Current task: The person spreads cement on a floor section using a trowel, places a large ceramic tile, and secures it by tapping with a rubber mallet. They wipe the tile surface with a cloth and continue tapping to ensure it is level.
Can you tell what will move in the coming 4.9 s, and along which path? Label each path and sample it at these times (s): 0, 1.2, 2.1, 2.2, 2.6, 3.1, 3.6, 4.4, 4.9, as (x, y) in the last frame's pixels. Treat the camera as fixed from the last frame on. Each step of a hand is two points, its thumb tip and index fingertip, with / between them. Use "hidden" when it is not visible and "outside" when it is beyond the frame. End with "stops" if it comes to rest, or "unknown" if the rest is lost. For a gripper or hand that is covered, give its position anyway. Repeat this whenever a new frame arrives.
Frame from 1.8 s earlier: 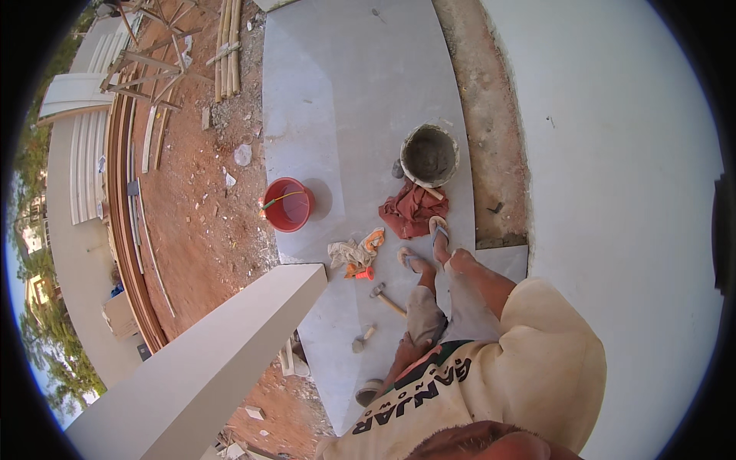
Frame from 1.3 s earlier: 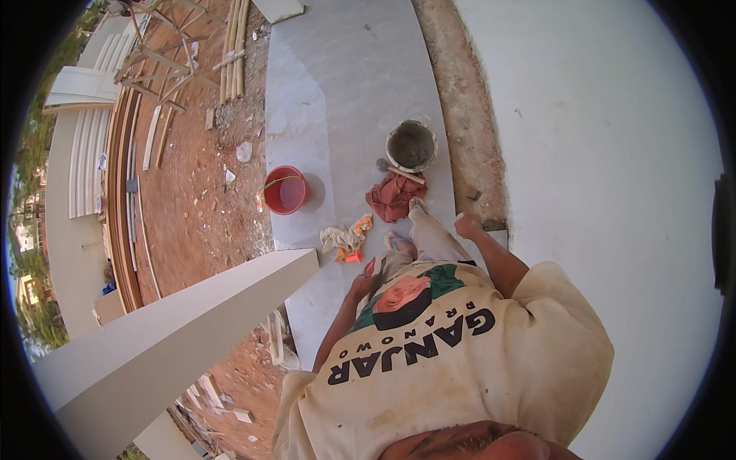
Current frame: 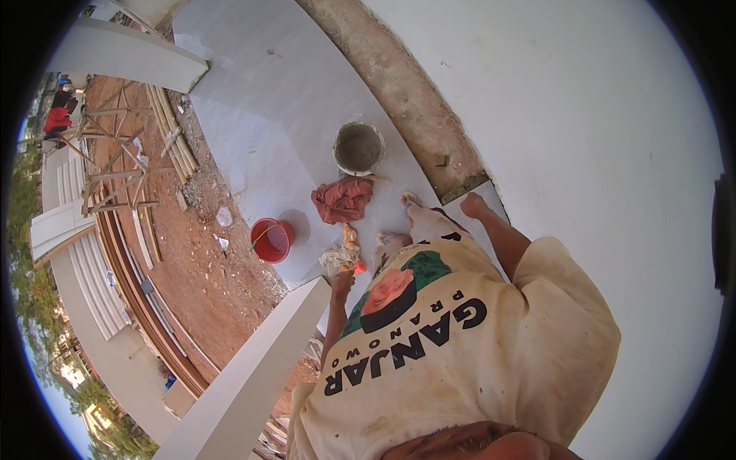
left hand: (351, 268)/(354, 276) (347, 198)/(338, 199) (406, 255)/(399, 245) (408, 257)/(401, 247) (413, 238)/(406, 228) (366, 230)/(359, 223) (375, 236)/(367, 234) (447, 292)/(444, 288) (478, 333)/(479, 328)
right hand: (462, 202)/(465, 204) (407, 294)/(406, 296) (358, 325)/(352, 326) (352, 323)/(347, 323) (354, 308)/(350, 304) (378, 333)/(376, 331) (408, 328)/(403, 327) (359, 352)/(359, 353) (382, 375)/(380, 374)

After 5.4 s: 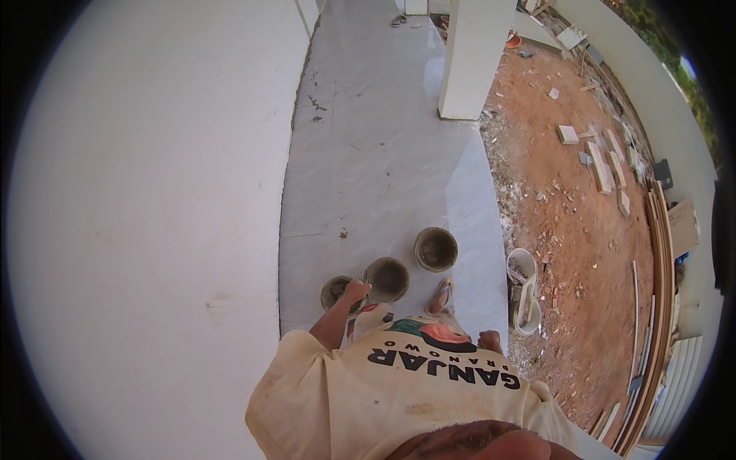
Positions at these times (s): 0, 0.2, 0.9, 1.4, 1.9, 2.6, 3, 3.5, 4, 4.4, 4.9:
left hand: (371, 287)/(363, 291) (392, 283)/(384, 290) (410, 267)/(400, 277) (416, 253)/(410, 255) (380, 206)/(374, 210) (368, 127)/(364, 133) (366, 114)/(363, 121) (341, 68)/(339, 73) (351, 41)/(348, 45) (348, 35)/(345, 40) (341, 10)/(338, 12)
right hand: (478, 346)/(481, 342) (508, 330)/(511, 327) (504, 287)/(506, 284) (514, 266)/(516, 267) (480, 190)/(482, 193) (468, 148)/(469, 151) (422, 74)/(422, 74) (420, 64)/(422, 65) (420, 48)/(422, 49) (404, 19)/(405, 20) (396, 15)/(397, 15)

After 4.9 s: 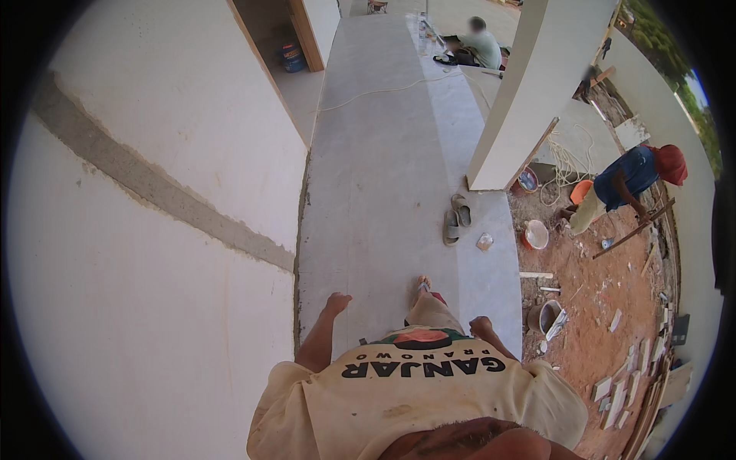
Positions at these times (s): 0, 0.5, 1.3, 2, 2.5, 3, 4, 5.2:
clear plastic water bottle with blue cap: (422, 34) (422, 34) (422, 34) (422, 34) (422, 34) (422, 34) (422, 34) (406, 9)
left hand: (353, 302)/(345, 301) (367, 242)/(365, 247) (369, 124)/(370, 132) (371, 70)/(372, 77) (370, 46)/(370, 51) (376, 28)/(376, 33) (375, 12)/(373, 16) (391, 8)/(389, 10)
right hand: (472, 332)/(473, 331) (473, 230)/(475, 229) (455, 152)/(457, 154) (418, 55)/(418, 59) (430, 66)/(432, 67) (415, 27)/(416, 29) (423, 26)/(427, 28) (405, 5)/(409, 7)

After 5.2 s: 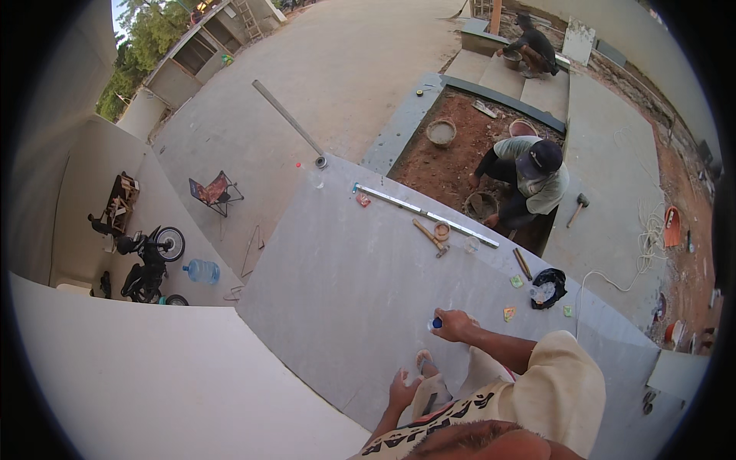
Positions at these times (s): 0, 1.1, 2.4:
clear plastic water bottle with blue cap: (436, 327) (447, 398) (447, 451)
left hand: (423, 380)/(403, 369) outside/(438, 433) outside
right hand: (434, 331)/(439, 317) (422, 441)/(457, 402) (402, 445)/(457, 440)

